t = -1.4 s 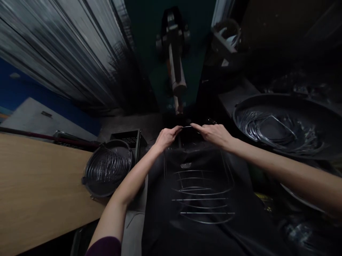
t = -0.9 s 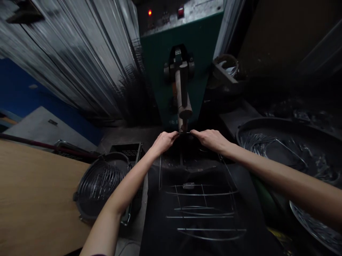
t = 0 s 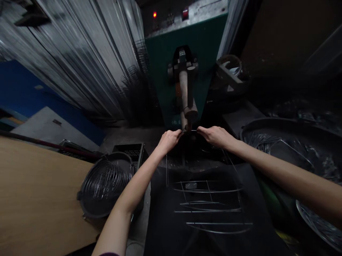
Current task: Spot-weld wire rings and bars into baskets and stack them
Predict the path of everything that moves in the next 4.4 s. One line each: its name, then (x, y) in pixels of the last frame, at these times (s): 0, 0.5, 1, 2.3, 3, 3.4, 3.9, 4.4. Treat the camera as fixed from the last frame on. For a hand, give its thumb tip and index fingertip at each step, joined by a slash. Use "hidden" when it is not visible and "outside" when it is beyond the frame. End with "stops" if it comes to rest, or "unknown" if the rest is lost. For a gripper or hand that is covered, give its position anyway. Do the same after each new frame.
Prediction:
round wire basket with handles: (204, 192) (203, 191) (211, 189) (189, 147) (175, 147) stops
left hand: (183, 134)/(182, 135) (180, 135)/(179, 136) (167, 153)/(171, 151) (167, 146)/(171, 150) (156, 148)/(162, 150) (157, 147)/(162, 150) (157, 144)/(162, 148) (155, 142)/(159, 145)
right hand: (199, 133)/(199, 133) (195, 132)/(198, 133) (220, 140)/(218, 145) unknown

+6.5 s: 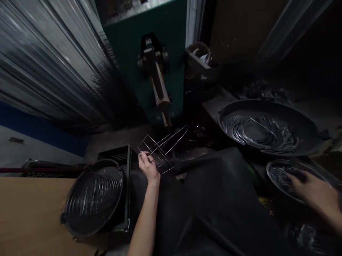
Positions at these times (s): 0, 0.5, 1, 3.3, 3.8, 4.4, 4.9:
round wire basket with handles: (159, 149) (156, 147) (152, 144) hidden hidden hidden hidden
round wire basket: hidden hidden hidden hidden (87, 200) (161, 164) (186, 175)
right hand: (281, 173)/(288, 174) (179, 132)/(182, 134) (171, 130)/(175, 131) unknown

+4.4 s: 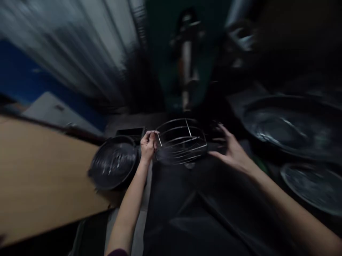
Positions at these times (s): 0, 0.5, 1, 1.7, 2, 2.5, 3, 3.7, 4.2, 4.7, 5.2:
round wire basket: (181, 141) (196, 159) (207, 157) (203, 158) (206, 159) (203, 148) (198, 130) (194, 120) (196, 123) (191, 121) (191, 121)
U-shaped wire handle: hidden hidden hidden (246, 120) (210, 115) (200, 123) (199, 110) hidden hidden (200, 109) (200, 109)
left hand: (151, 136)/(155, 137) (225, 148)/(221, 148) (203, 147)/(204, 141) (230, 143)/(234, 149) (205, 150)/(200, 141) (192, 147)/(184, 131) (191, 131)/(182, 114) (187, 121)/(177, 103) (187, 119)/(179, 102) (164, 145)/(150, 133) (223, 148)/(229, 143)
right hand: (210, 153)/(218, 129) (277, 132)/(277, 130) (281, 129)/(280, 130) (253, 93)/(250, 93) (202, 131)/(202, 136) (194, 117)/(194, 117) (192, 100)/(196, 102) (187, 96)/(193, 97) (187, 94)/(189, 97) (271, 133)/(273, 132) (302, 103)/(297, 108)

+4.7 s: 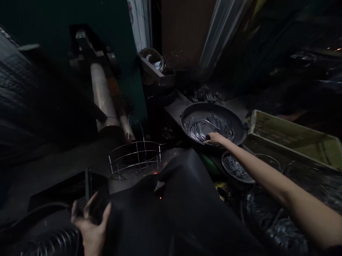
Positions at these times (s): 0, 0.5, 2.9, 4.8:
round wire basket: (136, 159) (136, 159) (137, 157) (168, 216)
left hand: (112, 203)/(81, 199) (177, 189)/(180, 178) unknown
right hand: (204, 138)/(204, 136) (211, 115)/(210, 118) (122, 125)/(128, 128) (152, 160)/(140, 155)

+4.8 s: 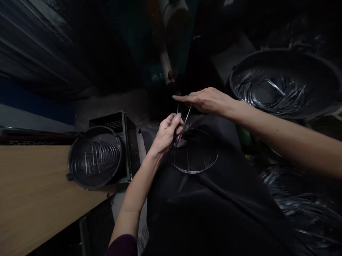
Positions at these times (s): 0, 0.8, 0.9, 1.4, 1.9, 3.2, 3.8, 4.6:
round wire basket: (194, 149) (184, 155) (185, 153) (185, 132) (180, 96) (179, 95) (175, 94) (171, 96)
U-shaped wire handle: (187, 116) (193, 112) (194, 112) (192, 85) (187, 58) hidden hidden hidden
left hand: (187, 115)/(185, 124) (182, 143)/(188, 130) (181, 173)/(186, 155) (183, 138)/(173, 113) (175, 107)/(162, 91) (169, 97)/(154, 76) (163, 99)/(150, 86) (162, 96)/(145, 79)
right hand: (191, 101)/(179, 94) (184, 149)/(186, 153) (188, 144)/(189, 147) (181, 108)/(188, 108) (171, 67)/(184, 69) (176, 53)/(181, 58) (165, 59)/(176, 58) (166, 61)/(178, 60)

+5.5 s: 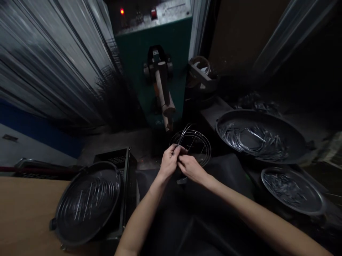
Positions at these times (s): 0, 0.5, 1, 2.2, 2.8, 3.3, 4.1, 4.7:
round wire basket: (191, 147) (212, 213) (213, 250) (205, 227) (195, 200) (193, 191) (188, 188) (188, 182)
U-shaped wire handle: (183, 134) (203, 160) (200, 170) (184, 150) (173, 135) (172, 130) (172, 129) (180, 129)
left hand: (179, 147)/(183, 151) (180, 164)/(182, 171) (182, 170)/(183, 166) (179, 156)/(181, 153) (167, 139)/(167, 139) (166, 133)/(167, 133) (163, 134)/(163, 138) (164, 133)/(166, 136)
right hand: (176, 163)/(177, 167) (229, 173)/(220, 167) (219, 184)/(217, 185) (199, 156)/(189, 149) (188, 137)/(179, 135) (186, 132)/(178, 130) (180, 131)/(183, 136) (192, 135)/(193, 143)

